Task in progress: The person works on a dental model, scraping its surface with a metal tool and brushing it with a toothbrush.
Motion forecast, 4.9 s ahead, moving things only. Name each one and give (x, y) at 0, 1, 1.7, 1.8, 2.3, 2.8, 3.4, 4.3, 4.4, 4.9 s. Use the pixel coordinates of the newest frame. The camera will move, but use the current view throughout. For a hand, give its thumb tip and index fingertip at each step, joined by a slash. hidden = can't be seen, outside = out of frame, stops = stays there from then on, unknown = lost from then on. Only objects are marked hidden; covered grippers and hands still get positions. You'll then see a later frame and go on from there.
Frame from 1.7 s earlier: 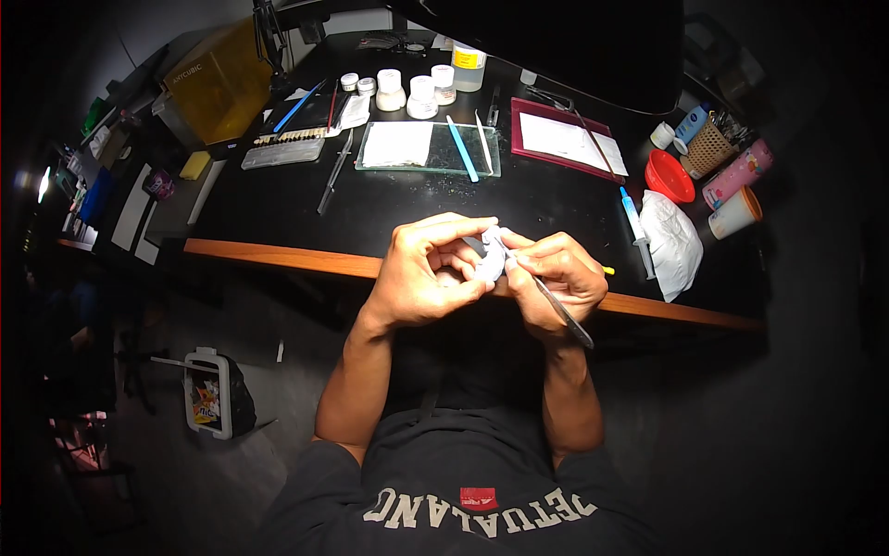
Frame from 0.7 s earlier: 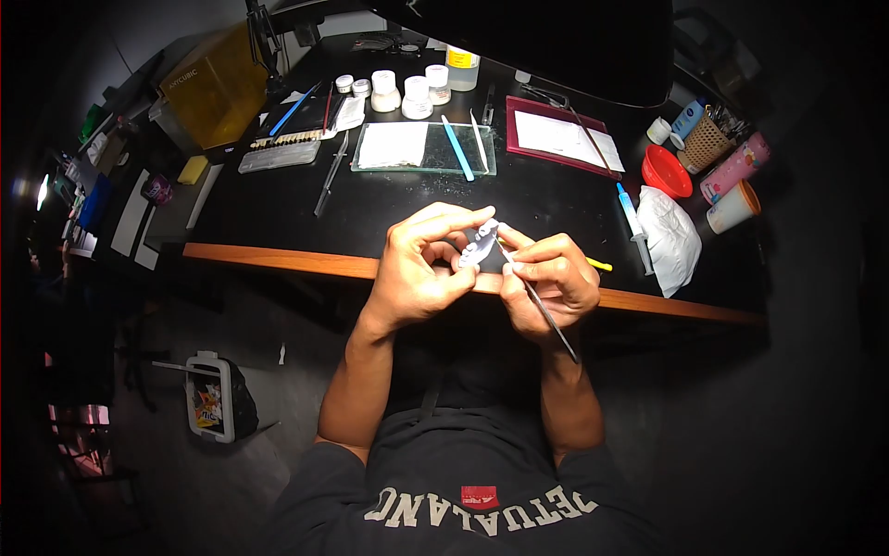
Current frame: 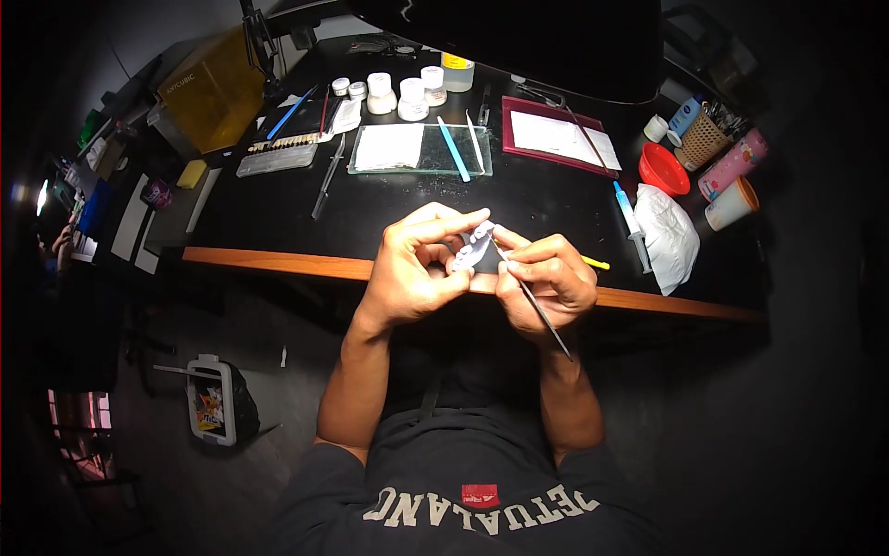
left hand: (462, 267)/(486, 214) (472, 274)/(485, 217) (473, 264)/(488, 214) (476, 260)/(485, 214) (474, 248)/(473, 218) (470, 244)/(470, 220) (474, 245)/(481, 220) (473, 252)/(483, 233) stops

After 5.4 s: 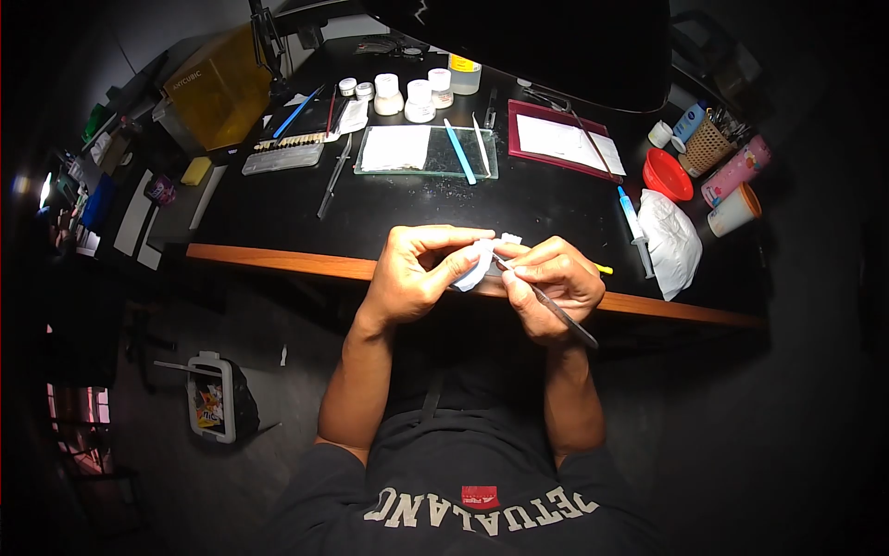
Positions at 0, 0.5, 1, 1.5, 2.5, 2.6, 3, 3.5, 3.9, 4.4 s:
pale lavender dental model: (476, 267) (479, 267) (487, 261) (487, 265) (482, 279) (482, 279) (482, 279) (477, 266) (471, 235) (464, 231)
metal scalpel: (550, 304) (553, 304) (531, 317) (538, 314) (550, 304) (549, 303) (550, 307) (552, 305) (564, 277) (571, 270)
left hand: (478, 253)/(489, 234) (480, 256)/(491, 235) (479, 254)/(480, 231) (480, 253)/(482, 237) (480, 263)/(491, 247) (480, 264)/(491, 247) (479, 266)/(489, 248) (480, 261)/(488, 240) (475, 233)/(475, 215) (467, 220)/(471, 203)
right hand: (507, 273)/(517, 274) (513, 276)/(520, 276) (497, 283)/(505, 281) (501, 279)/(508, 277) (505, 279)/(516, 276) (504, 280)/(516, 276) (507, 281)/(519, 281) (510, 276)/(521, 279) (529, 232)/(534, 230) (541, 238)/(550, 237)

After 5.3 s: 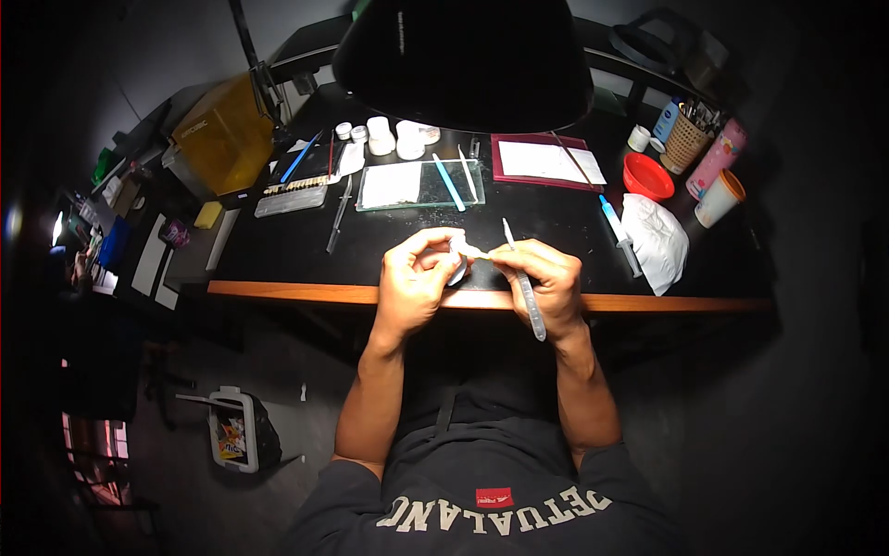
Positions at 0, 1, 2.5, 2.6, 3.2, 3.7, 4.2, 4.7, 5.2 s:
metal scalpel: (525, 284) (535, 275) (539, 283) (528, 285) (540, 274) (532, 282) (528, 285) (548, 274) (547, 276)
yellow toothbrush: (514, 264) (518, 251) (521, 263) (509, 269) (524, 253) (514, 262) (508, 264) (535, 260) (533, 262)
left hand: (460, 256)/(460, 233) (467, 262)/(452, 236) (474, 273)/(454, 236) (472, 273)/(452, 236) (467, 271)/(454, 240) (453, 262)/(447, 235) (450, 258)/(445, 231) (435, 250)/(435, 220) (436, 250)/(444, 220)
right hand: (503, 264)/(494, 255) (505, 249)/(502, 239) (510, 262)/(501, 256) (505, 269)/(494, 261) (514, 253)/(503, 245) (506, 261)/(497, 255) (501, 265)/(492, 258) (529, 257)/(523, 249) (528, 257)/(524, 252)

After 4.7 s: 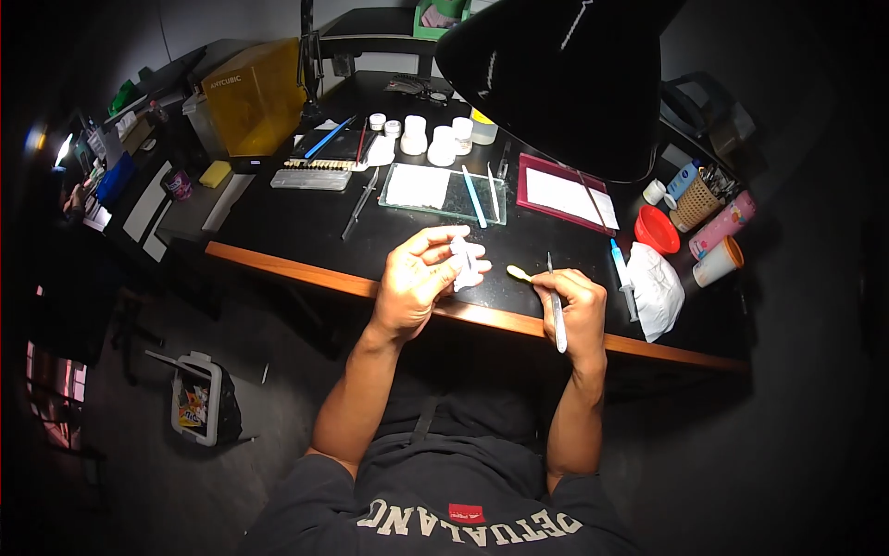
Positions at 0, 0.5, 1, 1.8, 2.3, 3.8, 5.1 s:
pale lavender dental model: (464, 264) (464, 268) (473, 277) (483, 278) (479, 266) (481, 269) (481, 276)
metal scalpel: (557, 304) (555, 306) (555, 306) (531, 310) (559, 318) (549, 322) (540, 335)
left hand: (461, 261)/(464, 232) (462, 261)/(472, 233) (473, 274)/(488, 253) (478, 273)/(478, 253) (478, 264)/(485, 244) (475, 267)/(487, 252) (476, 270)/(490, 257)
right hand: (542, 285)/(538, 277) (541, 285)/(538, 279) (538, 288)/(538, 281) (493, 292)/(502, 280) (524, 287)/(516, 276) (509, 299)/(521, 301) (502, 307)/(517, 312)

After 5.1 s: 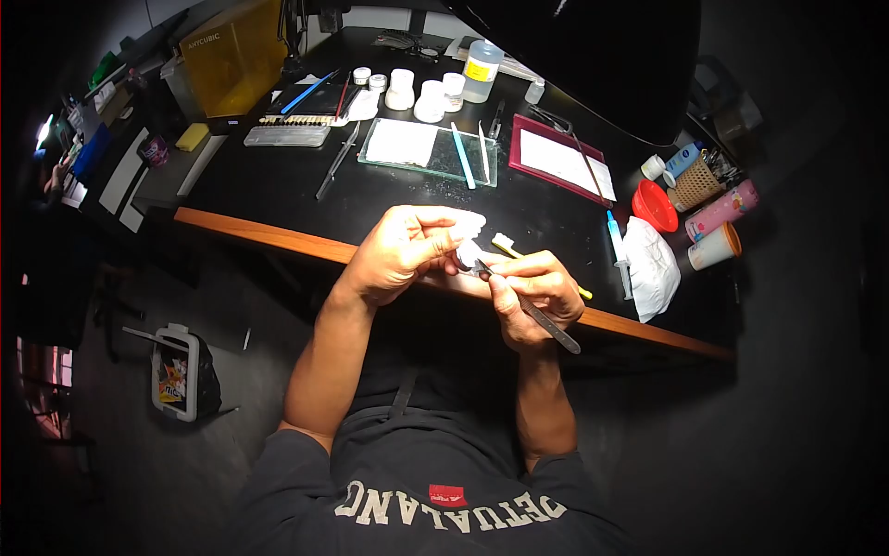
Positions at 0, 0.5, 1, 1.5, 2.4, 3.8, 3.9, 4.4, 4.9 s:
pale lavender dental model: (468, 242) (468, 242) (466, 241) (467, 238) (463, 239) (469, 240) (468, 240) (469, 241) (444, 218)
metal scalpel: (532, 311) (526, 315) (529, 313) (526, 313) (522, 313) (518, 317) (518, 317) (523, 314) (509, 293)
left hand: (463, 235)/(479, 221) (460, 236)/(478, 221) (464, 232)/(478, 218) (461, 232)/(477, 217) (459, 241)/(470, 212) (463, 234)/(483, 225) (463, 234)/(482, 224) (457, 238)/(475, 222) (445, 227)/(438, 197)
right hand: (490, 278)/(507, 284) (486, 279)/(503, 285) (484, 281)/(499, 284) (484, 279)/(501, 283) (480, 281)/(498, 289) (480, 281)/(498, 289) (479, 282)/(495, 288) (478, 284)/(496, 290) (482, 259)/(492, 261)

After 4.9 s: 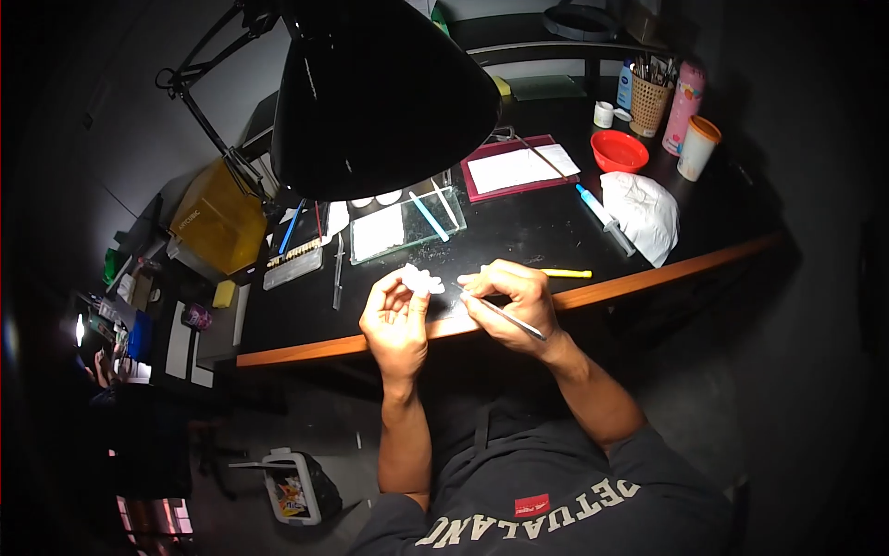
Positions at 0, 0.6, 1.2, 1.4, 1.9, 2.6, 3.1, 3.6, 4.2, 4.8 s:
metal scalpel: (501, 313) (511, 303) (546, 258) (543, 261) (545, 270) (525, 281) (525, 279) (529, 283) (525, 281) (528, 268)
yellow toothbrush: (538, 272) (538, 272) (538, 272) (538, 272) (530, 275) (503, 282) (501, 279) (507, 284) (501, 275) (514, 264)
left hand: (427, 287)/(411, 267) (427, 283)/(416, 268) (425, 271)/(421, 259) (427, 273)/(424, 257) (424, 272)/(423, 261) (437, 283)/(434, 267) (428, 278)/(431, 264) (432, 280)/(434, 264) (425, 281)/(428, 259) (426, 284)/(422, 263)
right hand: (466, 297)/(474, 295) (471, 307)/(478, 291) (511, 252)/(515, 249) (507, 257)/(513, 255) (509, 283)/(533, 272) (483, 286)/(491, 288) (479, 282)/(514, 286) (478, 289)/(513, 289) (476, 279)/(496, 279) (495, 262)/(513, 263)

